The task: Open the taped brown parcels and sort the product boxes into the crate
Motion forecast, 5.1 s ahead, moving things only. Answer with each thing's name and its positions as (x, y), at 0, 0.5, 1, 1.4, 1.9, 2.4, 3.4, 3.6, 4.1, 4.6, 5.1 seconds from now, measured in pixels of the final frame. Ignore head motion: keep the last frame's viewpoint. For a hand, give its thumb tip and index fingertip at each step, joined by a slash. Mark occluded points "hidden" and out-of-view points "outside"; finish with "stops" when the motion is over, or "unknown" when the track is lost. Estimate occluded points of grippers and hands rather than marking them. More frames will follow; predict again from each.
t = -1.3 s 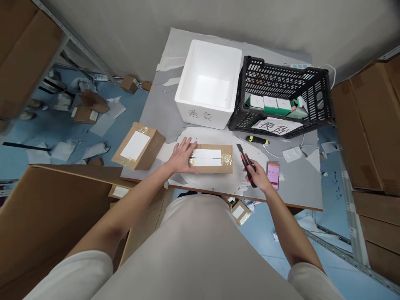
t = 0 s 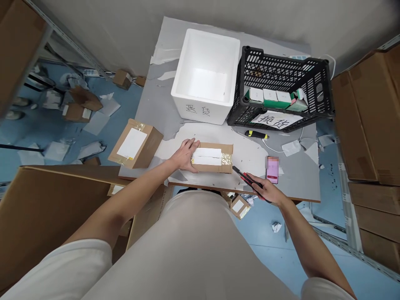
red and black utility knife: (250, 182) (241, 167) (240, 159) (236, 171) (243, 153) (203, 152) (252, 161) (265, 161) (248, 168) (251, 174) (250, 184)
left hand: (197, 173)/(199, 141) (188, 175)/(181, 155) (189, 153)/(187, 161) (189, 175)/(191, 168) (194, 159)/(191, 151) (197, 167)/(201, 161) (196, 166)/(200, 162) (199, 166)/(202, 160) (207, 170)/(207, 139) stops
right hand: (252, 186)/(246, 174) (239, 169)/(239, 166) (237, 160)/(237, 158) (235, 172)/(235, 169) (238, 157)/(239, 154) (214, 154)/(200, 147) (267, 167)/(254, 157) (266, 170)/(263, 157) (248, 169)/(248, 159) (249, 178)/(248, 167) (249, 187)/(246, 175)

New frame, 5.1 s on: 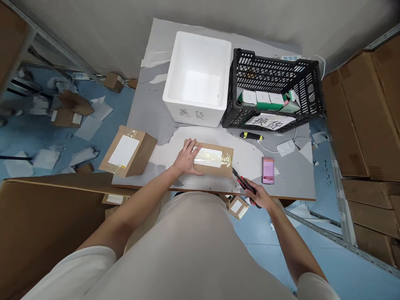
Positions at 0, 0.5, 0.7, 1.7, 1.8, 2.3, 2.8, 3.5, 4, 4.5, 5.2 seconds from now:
taped brown cardboard parcel with white labels: (211, 158) (206, 150) (207, 154) (205, 154) (203, 154) (205, 153) (205, 153) (205, 153) (202, 153) (201, 155) (201, 152)
red and black utility knife: (246, 187) (227, 166) (225, 158) (236, 157) (235, 151) (238, 168) (241, 173) (243, 168) (236, 169) (228, 172) (228, 172)
left hand: (203, 173)/(203, 144) (205, 164)/(192, 146) (192, 166)/(194, 158) (186, 154)/(178, 152) (186, 161)/(176, 158) (199, 170)/(195, 140) (200, 170)/(195, 140) (198, 166)/(189, 143) (196, 172)/(200, 160) (196, 174)/(200, 163) (176, 165)/(184, 142)
right hand: (245, 190)/(242, 178) (227, 166)/(227, 163) (223, 157)/(224, 156) (236, 155)/(238, 155) (234, 148)/(236, 148) (236, 170)/(234, 166) (239, 180)/(236, 171) (244, 168)/(241, 168) (239, 165)/(240, 163) (209, 145)/(208, 141) (215, 174)/(210, 172)

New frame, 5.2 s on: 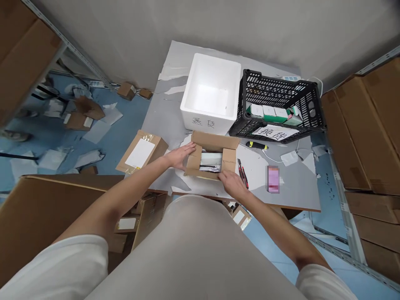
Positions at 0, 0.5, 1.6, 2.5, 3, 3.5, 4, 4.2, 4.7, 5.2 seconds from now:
taped brown cardboard parcel with white labels: (211, 158) (213, 161) (202, 161) (204, 154) (204, 150) (198, 149) stops
green and white product box: (211, 158) (213, 158) (206, 161) (207, 154) (214, 140) (223, 171) (209, 181) (210, 181) (210, 183) (214, 181)
left hand: (187, 170)/(196, 148) (208, 172)/(205, 171) (197, 181)/(192, 149) unknown
right hand: (224, 179)/(219, 178) (217, 168)/(218, 170) (219, 162)/(218, 160) (214, 163)/(214, 152) (219, 153)/(219, 137) (234, 183)/(243, 168) (214, 188)/(214, 173) (212, 188)/(209, 174) (216, 181)/(210, 169) (225, 175)/(226, 171)

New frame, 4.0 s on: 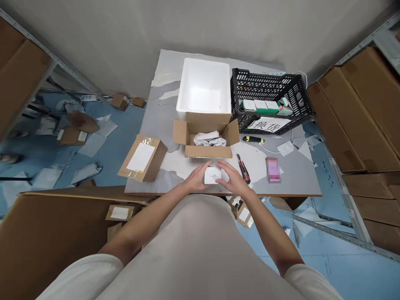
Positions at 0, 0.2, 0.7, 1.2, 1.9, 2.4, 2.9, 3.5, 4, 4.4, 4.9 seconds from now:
cream bottle with steel lid: hidden hidden hidden hidden (216, 177) (215, 179) (224, 154) (221, 141) (223, 142) stops
left hand: (214, 185)/(213, 162) (215, 188)/(213, 163) (215, 189)/(216, 169) (218, 179)/(214, 163) (214, 188)/(218, 167) (214, 187)/(215, 171) (218, 186)/(209, 157) (215, 174)/(209, 155) (205, 163)/(215, 158) (201, 163)/(216, 161) (199, 164)/(217, 163)
right hand: (218, 182)/(216, 167) (216, 182)/(211, 169) (219, 175)/(213, 164) (227, 169)/(228, 164) (229, 181)/(222, 180) (219, 179)/(213, 172) (238, 144)/(234, 125) (242, 111)/(234, 109) (239, 116)/(240, 112) (245, 118)/(237, 112) (246, 119)/(238, 115)

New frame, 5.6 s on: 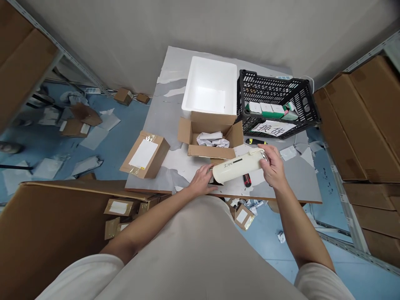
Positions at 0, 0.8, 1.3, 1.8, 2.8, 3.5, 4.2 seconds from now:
taped brown cardboard parcel with white labels: (211, 137) (211, 137) (211, 137) (211, 137) (211, 137) (211, 137) (216, 127)
green and white product box: (214, 178) (214, 177) (214, 176) (213, 178) (218, 179) (218, 177) (253, 149)
cream bottle with steel lid: (238, 166) (228, 179) (220, 179) (214, 178) hidden hidden hidden
left hand: (219, 192)/(219, 169) (219, 190)/(214, 171) (219, 189)/(214, 172) (218, 187)/(213, 171) (217, 188)/(213, 168) (214, 187)/(214, 170) (198, 159)/(202, 150)
right hand: (260, 159)/(257, 146) (237, 186)/(235, 173) (225, 184)/(225, 171) (211, 189)/(210, 175) (220, 187)/(218, 173) (219, 190)/(216, 179) (266, 154)/(270, 141)

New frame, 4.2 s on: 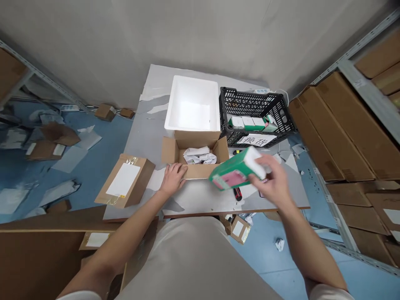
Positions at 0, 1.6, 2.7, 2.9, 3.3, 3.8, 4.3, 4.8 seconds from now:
taped brown cardboard parcel with white labels: (196, 154) (204, 169) (289, 256) (291, 258) (289, 260) (277, 278) (271, 252) hidden
green and white product box: (238, 170) (236, 114) stops
crumpled white packing paper: (199, 156) (207, 173) hidden hidden hidden (264, 218) (264, 218) hidden
left hand: (185, 179)/(189, 169) (184, 188)/(179, 174) (272, 252)/(269, 220) (266, 258)/(259, 230) (251, 250)/(256, 224) (268, 249)/(261, 234) (245, 203)/(239, 191) (120, 207)/(101, 211)
right hand: (250, 175)/(252, 162) (222, 196)/(226, 184) (286, 287)/(296, 276) (293, 298)/(307, 286) outside outside/(294, 293) (284, 248)/(280, 239) (167, 170)/(168, 155)

